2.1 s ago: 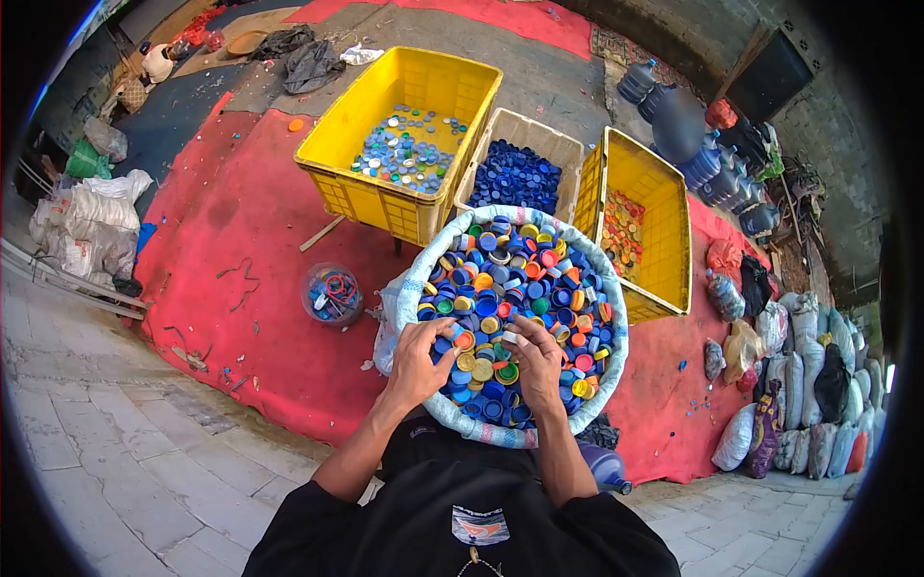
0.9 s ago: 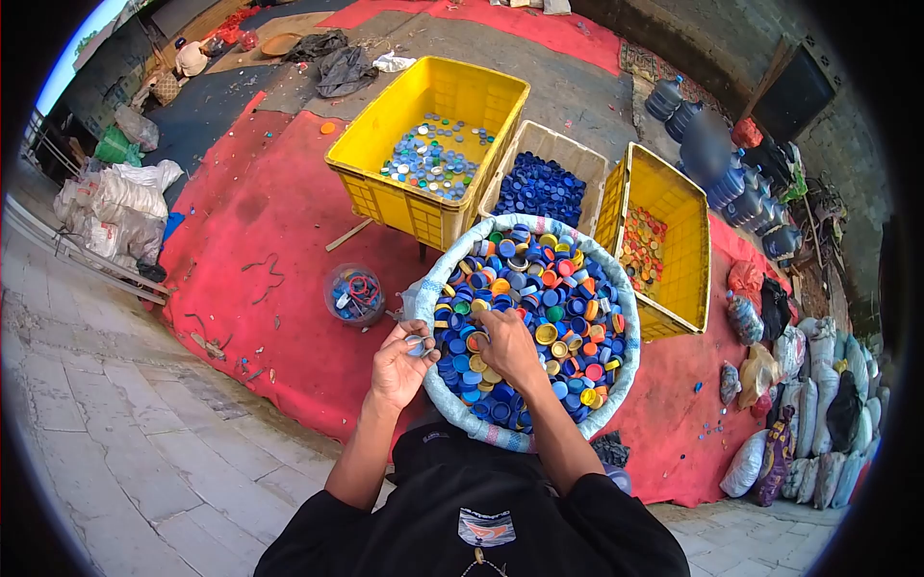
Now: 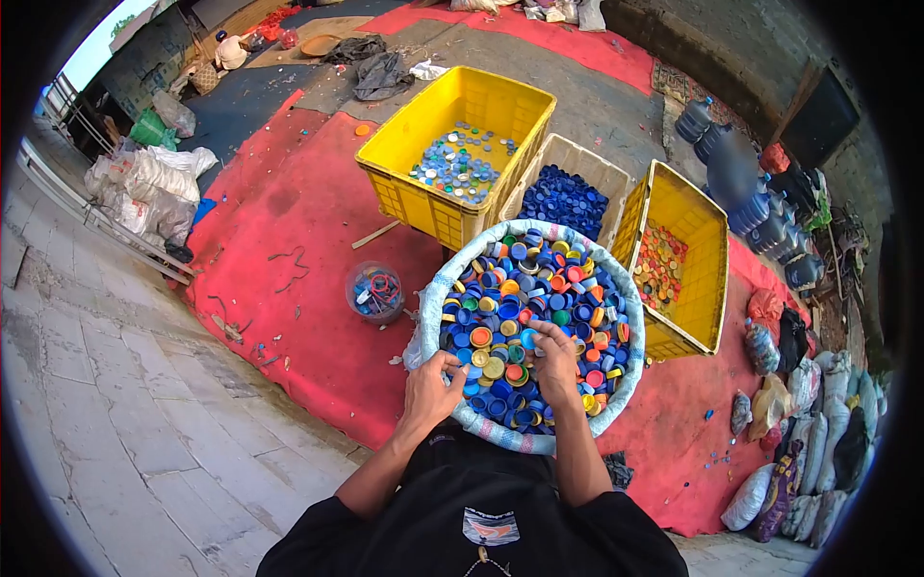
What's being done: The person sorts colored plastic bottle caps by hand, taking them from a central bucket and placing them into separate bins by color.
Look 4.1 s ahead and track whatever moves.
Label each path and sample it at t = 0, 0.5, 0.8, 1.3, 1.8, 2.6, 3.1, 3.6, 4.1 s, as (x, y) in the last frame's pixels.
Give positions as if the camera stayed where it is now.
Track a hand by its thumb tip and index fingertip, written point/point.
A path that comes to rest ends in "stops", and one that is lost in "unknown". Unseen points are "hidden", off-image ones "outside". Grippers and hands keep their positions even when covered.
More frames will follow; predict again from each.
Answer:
handful of light blue bottle caps: (528, 339) (550, 377) (547, 377) (509, 354) (483, 289) hidden hidden hidden hidden
handful of light blue bottle caps: (462, 372) (476, 372) (478, 363) (465, 351) (438, 273) hidden hidden hidden hidden
left hand: (468, 371)/(454, 365) (485, 377)/(467, 358) (490, 362)/(480, 344) (464, 331)/(481, 331) (440, 255)/(452, 257) (431, 263)/(461, 273) (464, 330)/(444, 300) (462, 341)/(458, 325) (478, 334)/(472, 322)
right hand: (536, 336)/(529, 325) (557, 380)/(550, 371) (553, 376)/(545, 369) (523, 352)/(508, 339) (493, 286)/(481, 275) (580, 342)/(588, 327) (557, 355)/(560, 338) (527, 319)/(520, 313) (519, 318)/(519, 312)

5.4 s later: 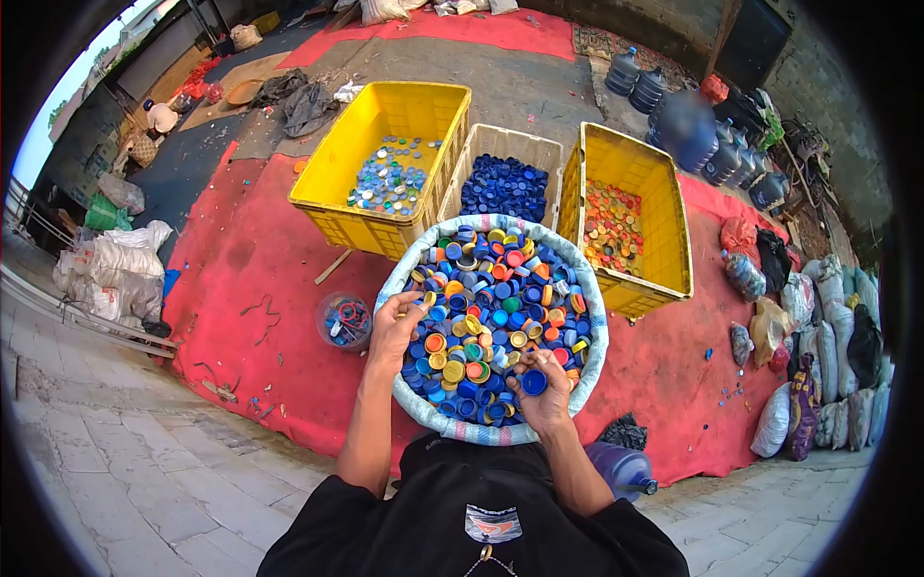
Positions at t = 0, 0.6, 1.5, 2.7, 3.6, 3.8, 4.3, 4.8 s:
handful of dark blue bottle caps: (533, 382) (528, 367) (522, 346) (515, 361) hidden hidden hidden hidden
handful of dark blue bottle caps: hidden (362, 361) hidden (458, 353) hidden hidden hidden hidden
left hand: (426, 308)/(420, 298) (354, 339)/(363, 339) (442, 333)/(423, 316) (456, 334)/(472, 334) (401, 267)/(429, 286) (397, 309)/(427, 313) (454, 353)/(448, 337) (477, 361)/(468, 344)
right hand: (541, 354)/(536, 356) (418, 342)/(414, 310) (532, 325)/(517, 313) (534, 344)/(514, 333) (561, 316)/(571, 298) (557, 358)/(563, 343) (527, 386)/(530, 355) (535, 382)/(544, 354)

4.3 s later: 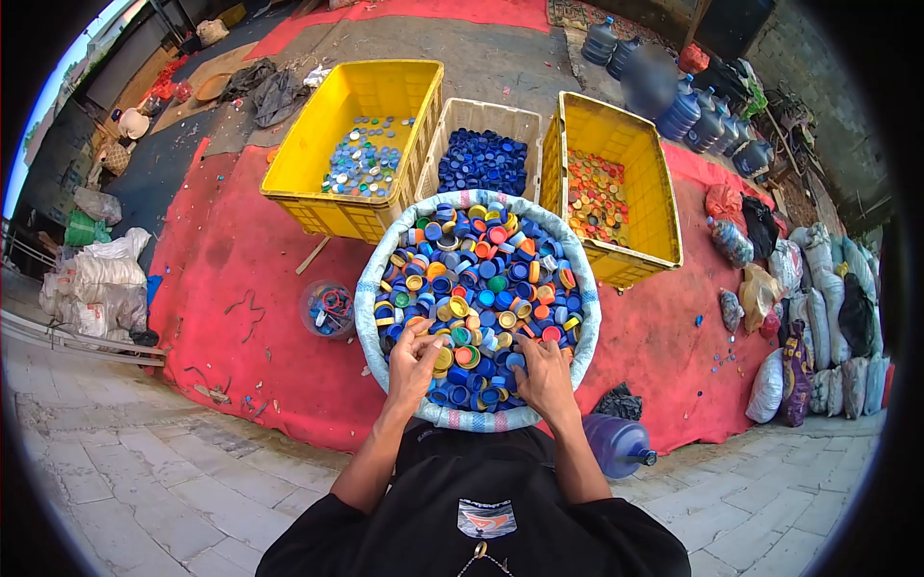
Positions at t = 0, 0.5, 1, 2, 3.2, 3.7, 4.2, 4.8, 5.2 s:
handful of light blue bottle caps: hidden (528, 354) (575, 364) hidden (532, 359) (522, 372) (491, 356) (379, 193) hidden
handful of light blue bottle caps: hidden hidden hidden (404, 349) (444, 344) (433, 341) (423, 338) (336, 196) hidden
left hand: (440, 340)/(433, 323) (466, 347)/(454, 329) (495, 338)/(482, 307) (396, 327)/(401, 335) (443, 346)/(446, 326) (441, 338)/(447, 324) (421, 333)/(424, 328) (309, 189)/(341, 188) (295, 234)/(325, 231)
right hand: (519, 369)/(520, 337) (528, 365)/(535, 335) (593, 358)/(585, 332) (496, 343)/(497, 321) (549, 335)/(527, 330) (524, 346)/(515, 344) (498, 331)/(481, 330) (396, 180)/(382, 185) (438, 228)/(463, 202)

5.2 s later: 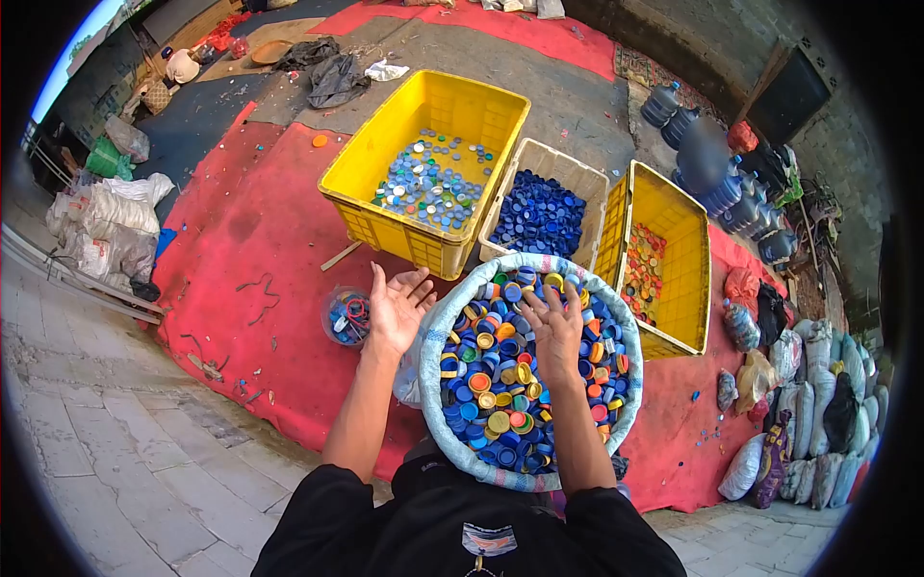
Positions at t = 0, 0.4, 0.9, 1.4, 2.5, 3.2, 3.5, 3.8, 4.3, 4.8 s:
handful of dark blue bottle caps: hidden hidden hidden hidden hidden (440, 402) (440, 414) (447, 413) (460, 400) (471, 391)
handful of dark blue bottle caps: hidden hidden hidden hidden hidden hidden hidden hidden (559, 378) (592, 427)
left hand: (376, 266)/(413, 272) (451, 342)/(460, 336) (494, 377)/(483, 352) (498, 372)/(483, 352) (501, 389)/(488, 360) (438, 377)/(451, 378) (442, 390)/(451, 388) (452, 389)/(455, 389) (488, 396)/(477, 383) (498, 390)/(502, 366)
right hand: (544, 310)/(562, 281) (578, 397)/(597, 372) (582, 424)/(597, 399) (580, 427)/(595, 402) (571, 426)/(585, 401) (511, 388)/(519, 360) (501, 383)/(505, 361) (502, 376)/(507, 356) (549, 379)/(559, 358) (610, 422)/(599, 404)

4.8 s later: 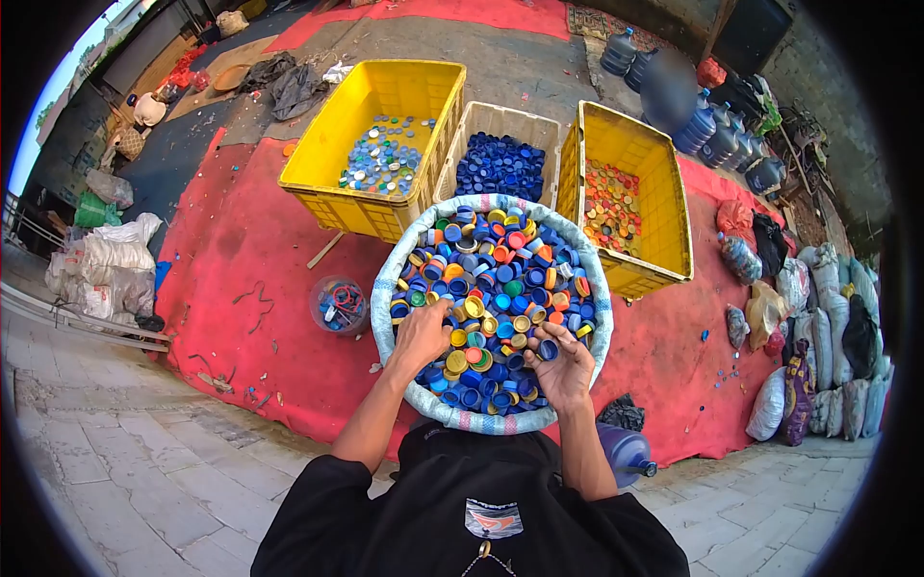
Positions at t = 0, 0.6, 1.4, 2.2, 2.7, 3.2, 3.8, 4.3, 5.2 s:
handful of dark blue bottle caps: (417, 328) (430, 318) (437, 346) (469, 329) hidden hidden hidden hidden hidden
handful of dark blue bottle caps: (546, 349) (544, 354) hidden (520, 340) hidden hidden hidden hidden hidden
left hand: (448, 327)/(448, 302) (444, 319)/(438, 307) (441, 342)/(447, 330) (465, 312)/(478, 307) (449, 144)/(470, 171) (417, 268)/(442, 268) (403, 323)/(394, 309) (419, 332)/(409, 312) (441, 332)/(432, 310)
right hand: (565, 340)/(550, 323) (535, 359)/(541, 334) (523, 361)/(522, 338) (533, 350)/(526, 322) (574, 231)/(580, 215) (580, 333)/(587, 318) (483, 371)/(483, 337) (476, 359)/(479, 329) (526, 355)/(527, 344)

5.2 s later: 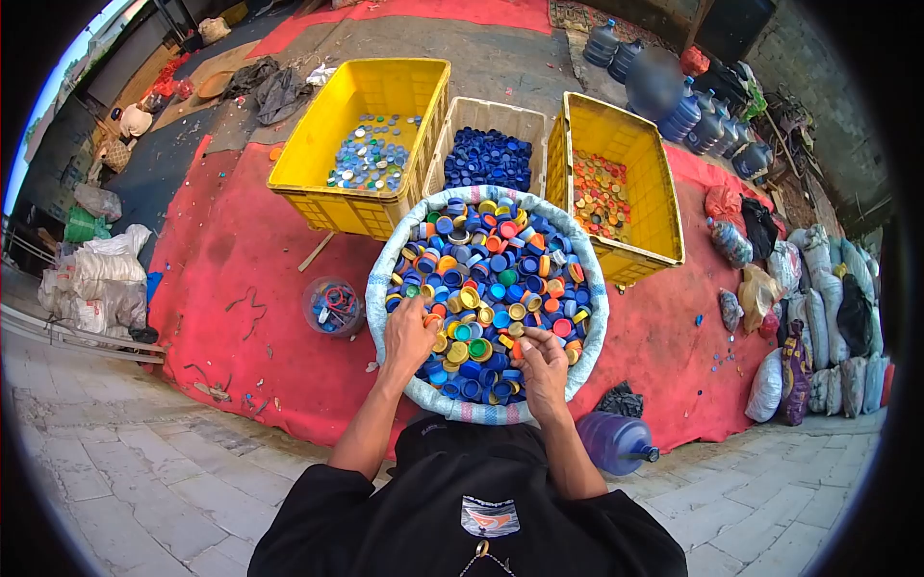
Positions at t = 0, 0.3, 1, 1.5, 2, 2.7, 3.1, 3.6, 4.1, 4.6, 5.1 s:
handful of red-orange bottle caps: (518, 348) (531, 350) (551, 337) (564, 330) (602, 346) (586, 358) (583, 349) (614, 341) hidden hidden hidden
handful of orange bottle caps: hidden (433, 315) (451, 331) hidden hidden (554, 304) (532, 310) (572, 329) hidden hidden hidden
left hand: (438, 324)/(427, 302) (432, 310)/(426, 303) (441, 294)/(446, 303) (500, 315)/(494, 314) (527, 319)/(532, 301) (539, 317)/(547, 308) (532, 308)/(537, 309) (575, 312)/(585, 312) (578, 181)/(580, 205) (464, 274)/(482, 295) (449, 317)/(466, 315)
right hand: (525, 342)/(524, 331) (540, 343)/(539, 331) (576, 338)/(588, 313) (562, 336)/(572, 309) (607, 333)/(598, 320) (596, 352)/(586, 335) (595, 345)/(586, 325) (631, 346)/(617, 324) (662, 271)/(656, 259) (606, 335)/(621, 313) (547, 318)/(559, 293)

